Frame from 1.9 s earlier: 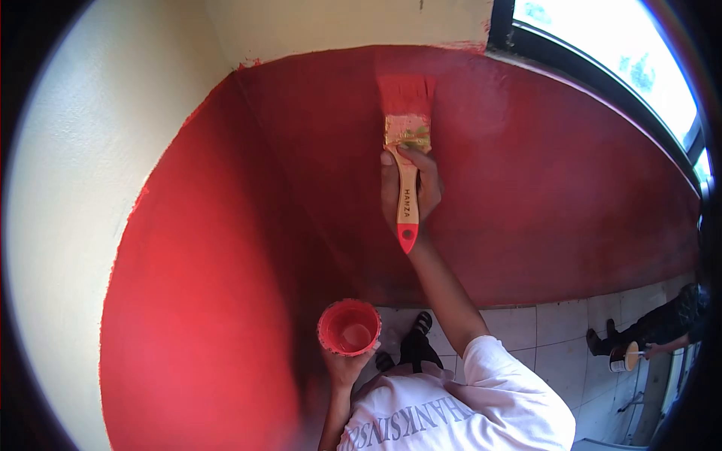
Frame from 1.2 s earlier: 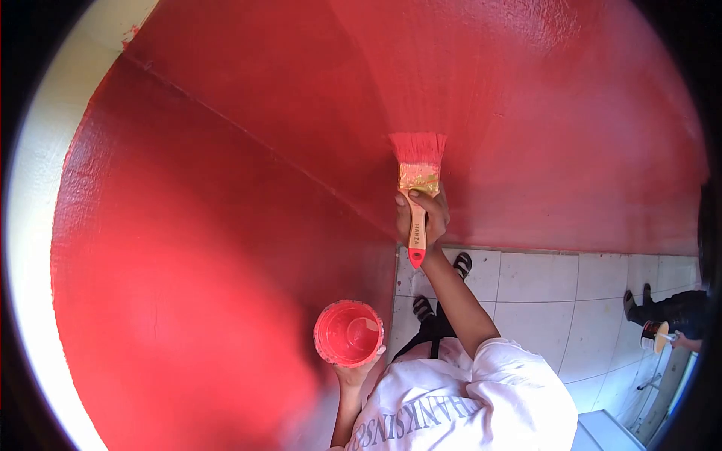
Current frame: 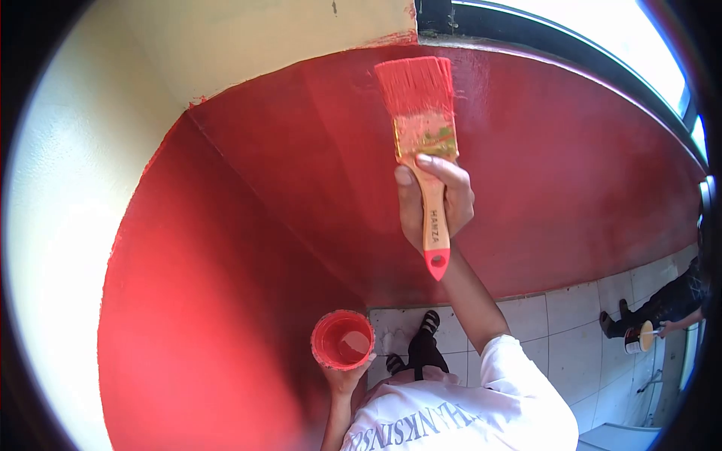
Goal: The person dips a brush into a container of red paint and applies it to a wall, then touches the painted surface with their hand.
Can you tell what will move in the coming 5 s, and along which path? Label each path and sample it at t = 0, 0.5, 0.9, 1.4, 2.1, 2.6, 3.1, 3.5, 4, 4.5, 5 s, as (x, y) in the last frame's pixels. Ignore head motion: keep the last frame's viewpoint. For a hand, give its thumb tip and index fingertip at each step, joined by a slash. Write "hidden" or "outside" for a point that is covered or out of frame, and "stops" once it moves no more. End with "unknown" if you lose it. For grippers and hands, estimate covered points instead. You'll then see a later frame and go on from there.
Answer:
wooden-handled paintbrush: (429, 161) (414, 177) (404, 230) (409, 255) (477, 176) (451, 196) (415, 254) (425, 316) (383, 321) (464, 336) (479, 362)
red paint cup: (343, 341) (341, 342) (339, 346) (338, 346) (344, 326) (341, 322) (339, 334) (353, 327) (415, 337) (462, 351) (481, 376)
left hand: (373, 353)/(334, 325) (371, 354)/(333, 326) (368, 356)/(330, 333) (371, 356)/(330, 332) (375, 338)/(335, 310) (372, 337)/(332, 306) (366, 348)/(331, 320) (379, 343)/(347, 311) (424, 353)/(394, 321) (410, 415)/(402, 417) outside
right hand: (395, 168)/(421, 158) (392, 181)/(408, 172) (388, 232)/(401, 229) (397, 257)/(405, 252) (455, 182)/(474, 173) (431, 200)/(448, 196) (403, 256)/(412, 252) (418, 315)/(418, 315) (408, 329)/(397, 319) (460, 334)/(445, 336) (478, 355)/(467, 363)

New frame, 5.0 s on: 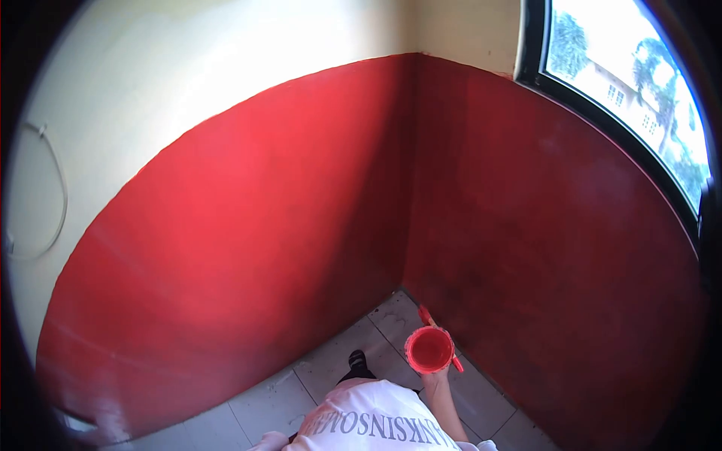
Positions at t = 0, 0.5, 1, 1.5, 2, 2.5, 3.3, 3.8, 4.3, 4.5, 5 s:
wooden-handled paintbrush: (439, 336) (439, 338) (459, 345) (450, 330) (467, 295) (505, 206) (482, 217) (470, 176) (436, 170) (433, 179) (428, 182)
red paint cup: (430, 351) (431, 359) (452, 364) (446, 354) (430, 284) (423, 226) (424, 212) (428, 206) stops
left hand: (291, 429)/(286, 437) (298, 450)/outside (386, 375)/(369, 347) (445, 378)/(449, 336) (438, 308)/(432, 269) (431, 245)/(424, 216) (436, 227)/(426, 204) (439, 224)/(426, 197) (437, 216)/(425, 187) stops
right hand: (443, 330)/(431, 327) (455, 341)/(436, 335) (469, 348)/(450, 342) (460, 338)/(454, 331) (467, 296)/(467, 292) (505, 200)/(507, 200) (484, 215)/(489, 218) (471, 176)/(483, 170) (433, 176)/(433, 167) (430, 185)/(430, 177) (428, 186)/(429, 180)

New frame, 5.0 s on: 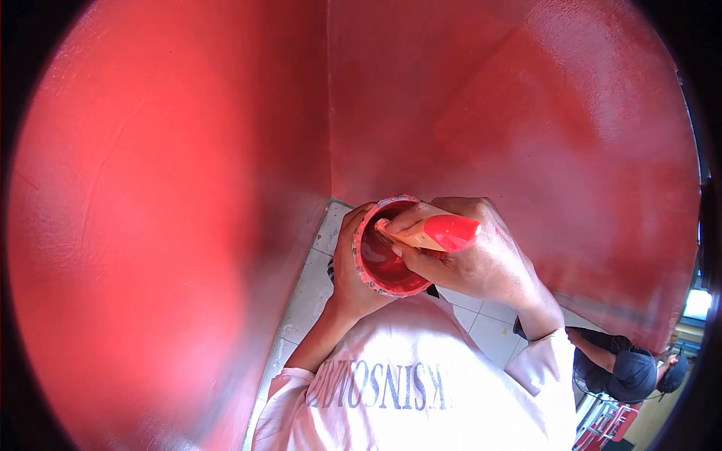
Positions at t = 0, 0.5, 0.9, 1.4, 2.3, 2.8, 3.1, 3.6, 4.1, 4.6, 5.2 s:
wooden-handled paintbrush: (406, 232) (403, 227) (461, 208) (485, 208) (471, 200) (475, 207) (483, 238) (536, 143) (543, 20) (535, 5) (529, 8)
red paint cup: (394, 247) (390, 242) (397, 236) (404, 235) (397, 230) (397, 218) (385, 230) (363, 221) (329, 246) (339, 233) (338, 235)
left hand: (418, 271)/(388, 211) (414, 265)/(386, 209) (425, 259)/(382, 202) (431, 263)/(388, 201) (427, 260)/(383, 197) (427, 246)/(387, 186) (415, 260)/(379, 196) (402, 253)/(350, 194) (369, 279)/(317, 216) (377, 267)/(329, 204) (378, 269)/(328, 205)
right hand: (408, 250)/(406, 225) (408, 244)/(404, 227) (470, 206)/(470, 184) (493, 213)/(474, 186) (479, 206)/(467, 185) (484, 204)/(476, 187) (495, 239)/(482, 225) (498, 153)/(532, 141) outside outside outside

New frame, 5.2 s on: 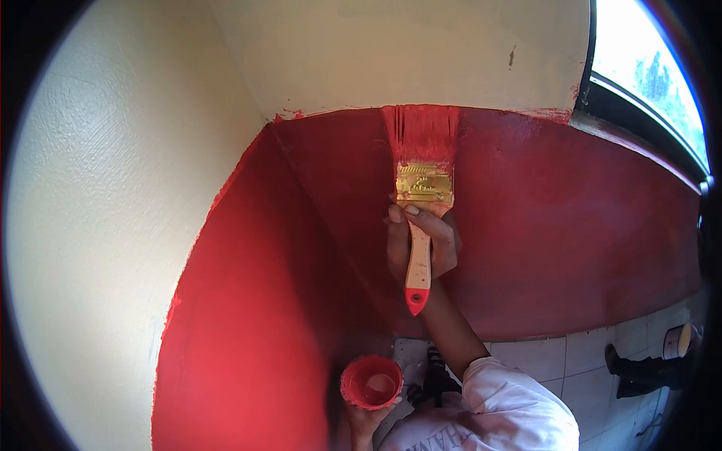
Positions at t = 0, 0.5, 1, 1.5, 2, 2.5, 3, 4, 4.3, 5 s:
wooden-handled paintbrush: (424, 204) (423, 215) (421, 243) (421, 258) (420, 278) (418, 245) (426, 63) (427, 213) (423, 249) (452, 124)
red paint cup: (371, 382) (374, 388) (376, 401) (376, 402) (375, 405) (384, 385) (380, 386) (371, 393) (373, 390) (377, 386)
left hand: (403, 400)/(362, 362) (402, 406)/(365, 370) (407, 416)/(367, 383) (407, 416)/(371, 388) (405, 419)/(370, 391) (432, 402)/(372, 366) (423, 407)/(367, 363) (404, 411)/(364, 375) (405, 408)/(368, 374) (414, 412)/(371, 365)
right hand: (387, 207)/(407, 207) (390, 218)/(406, 219) (398, 242)/(409, 243) (401, 256)/(412, 256) (404, 275)/(412, 275) (402, 249)/(413, 246) (391, 71)/(414, 55) (404, 212)/(416, 211) (406, 248)/(415, 248) (416, 131)/(439, 119)

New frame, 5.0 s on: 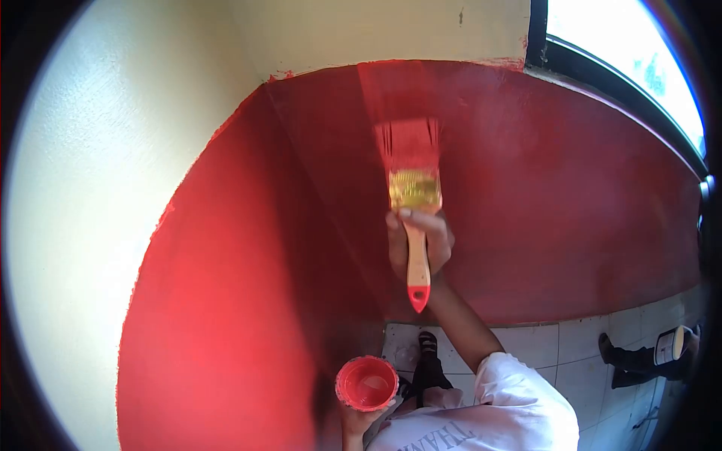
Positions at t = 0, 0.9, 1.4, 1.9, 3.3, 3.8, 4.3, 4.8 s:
wooden-handled paintbrush: (415, 211) (401, 182) (400, 241) (408, 242) (469, 107) (448, 194) (440, 237) (434, 269)
red paint cup: (367, 383) (368, 386) (367, 388) (373, 376) (374, 389) (371, 389) (383, 383) (371, 388)
left hand: (395, 403)/(362, 367) (396, 402)/(361, 368) (391, 405)/(361, 373) (409, 395)/(368, 357) (410, 410)/(364, 367) (401, 409)/(365, 372) (419, 405)/(374, 366) (400, 407)/(365, 373)
right hand: (388, 214)/(404, 212) (374, 183)/(388, 182) (379, 241)/(388, 241) (392, 242)/(399, 241) (437, 103)/(456, 103) (425, 191)/(439, 192) (423, 237)/(431, 234) (413, 271)/(425, 270)

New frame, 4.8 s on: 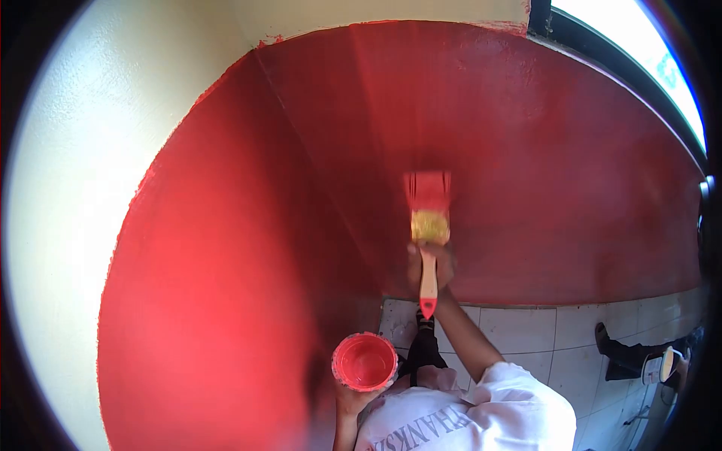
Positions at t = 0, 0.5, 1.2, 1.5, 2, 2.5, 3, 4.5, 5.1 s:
wooden-handled paintbrush: (430, 242) (420, 197) (406, 250) (387, 191) (393, 253) (431, 239) (414, 240) (392, 209) (415, 242)
right hand: (408, 244)/(420, 243) (396, 194)/(406, 194) (390, 250)/(396, 250) (364, 192)/(372, 190) (381, 254)/(386, 252) (407, 237)/(419, 238) (398, 240)/(404, 240) (375, 209)/(381, 206) (395, 241)/(402, 245)

